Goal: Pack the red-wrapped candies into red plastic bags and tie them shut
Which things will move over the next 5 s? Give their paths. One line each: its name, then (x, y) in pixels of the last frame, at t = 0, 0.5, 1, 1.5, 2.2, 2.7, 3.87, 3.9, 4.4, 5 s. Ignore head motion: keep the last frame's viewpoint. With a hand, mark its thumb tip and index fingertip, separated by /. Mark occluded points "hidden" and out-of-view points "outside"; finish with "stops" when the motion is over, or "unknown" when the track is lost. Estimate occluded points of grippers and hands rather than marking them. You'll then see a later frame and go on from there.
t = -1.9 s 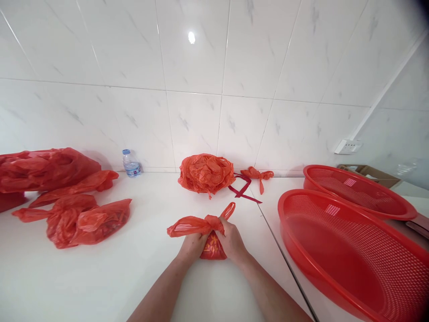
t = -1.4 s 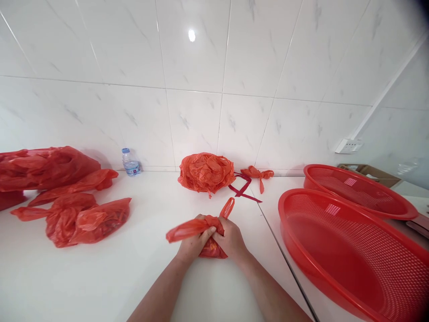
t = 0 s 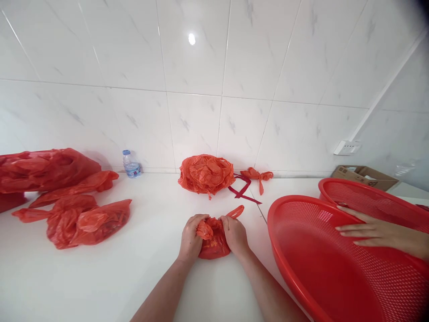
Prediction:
left hand: (200, 230)/(209, 218) (196, 223)/(199, 215) stops
right hand: (225, 217)/(218, 222) (239, 209)/(234, 209) (237, 208)/(234, 210) (237, 209)/(234, 211) (232, 217)/(233, 211) (234, 217)/(235, 211) (234, 218)/(234, 212) (234, 218)/(235, 212) (231, 218)/(234, 212) (232, 224)/(232, 212)

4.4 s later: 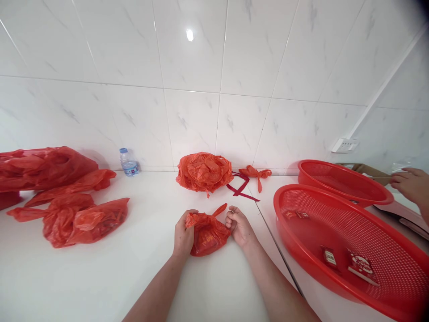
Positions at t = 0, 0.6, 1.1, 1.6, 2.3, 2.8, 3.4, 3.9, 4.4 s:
filled red plastic bag: (209, 234) (209, 235) (209, 235) (209, 234) (210, 234) (157, 226) (27, 265) (8, 290) (8, 290)
left hand: (196, 220)/(199, 215) (196, 220)/(199, 215) (196, 220)/(200, 215) (196, 221)/(199, 215) (205, 221)/(202, 213) (151, 215)/(150, 208) (46, 247)/outside (162, 203)/(165, 193) (200, 179)/(203, 171)
right hand: (229, 216)/(231, 209) (230, 221)/(230, 210) (230, 222)/(230, 211) (230, 216)/(231, 211) (232, 211)/(233, 211) (234, 209)/(234, 210) stops

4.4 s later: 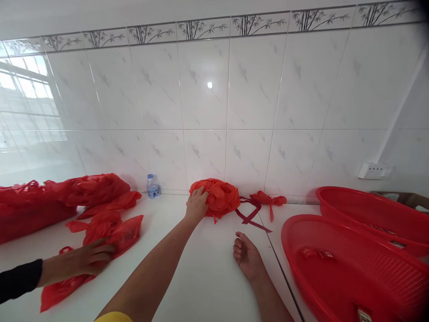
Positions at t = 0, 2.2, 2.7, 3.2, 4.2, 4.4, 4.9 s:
red plastic bag with loop handles: hidden (247, 256) hidden hidden (203, 260) (218, 258) (210, 272)
twisted empty red plastic bag: hidden hidden (168, 239) (151, 265) stops
right hand: (240, 234)/(238, 235) (254, 239)/(252, 237) unknown

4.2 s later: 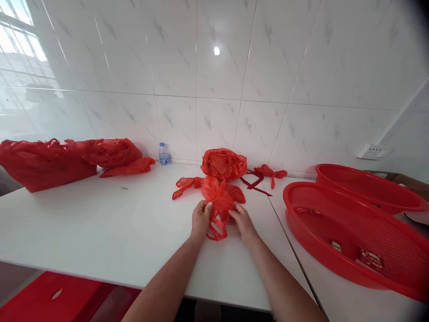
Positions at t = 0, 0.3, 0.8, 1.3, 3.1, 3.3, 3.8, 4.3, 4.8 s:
red plastic bag with loop handles: (219, 206) (230, 206) (223, 214) (228, 216) (219, 215) (216, 217) (224, 221) (226, 215) (224, 217)
left hand: (211, 203)/(210, 210) (203, 201)/(203, 203) (234, 230)/(229, 203) (211, 206)/(213, 208) (212, 217)/(216, 210) (205, 221)/(208, 209) (210, 235)/(218, 218) (230, 230)/(232, 216) (226, 240)/(228, 218)
right hand: (230, 210)/(230, 208) (256, 200)/(256, 201) (238, 203)/(236, 202) (245, 203)/(246, 205) unknown

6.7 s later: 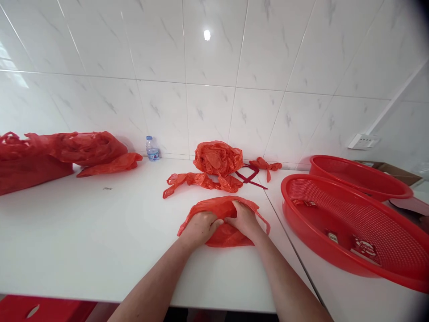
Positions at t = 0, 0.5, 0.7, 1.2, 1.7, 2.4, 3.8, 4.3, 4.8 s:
red plastic bag with loop handles: (223, 222) (218, 219) (222, 213) (220, 216) (228, 214) (223, 213) stops
red plastic colander basket: (350, 226) (350, 226) (350, 226) (350, 226) (350, 226) (364, 238) (357, 256) stops
left hand: (220, 220)/(215, 230) (207, 211)/(207, 200) (201, 203)/(203, 197) (195, 199)/(196, 203) (198, 201)/(195, 202) (193, 200)/(193, 194) stops
right hand: (226, 218)/(230, 202) (226, 218)/(230, 201) (232, 205)/(233, 198) (226, 217)/(220, 216) (318, 229)/(320, 218) (330, 264)/(327, 253) unknown

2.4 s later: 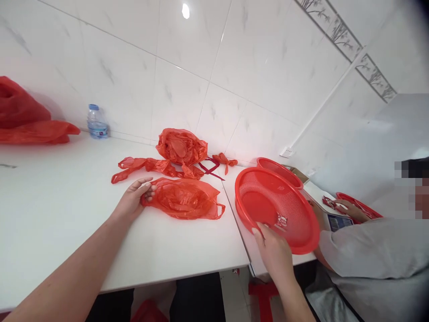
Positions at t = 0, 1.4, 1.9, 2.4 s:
red plastic colander basket: (276, 210) (271, 221) stops

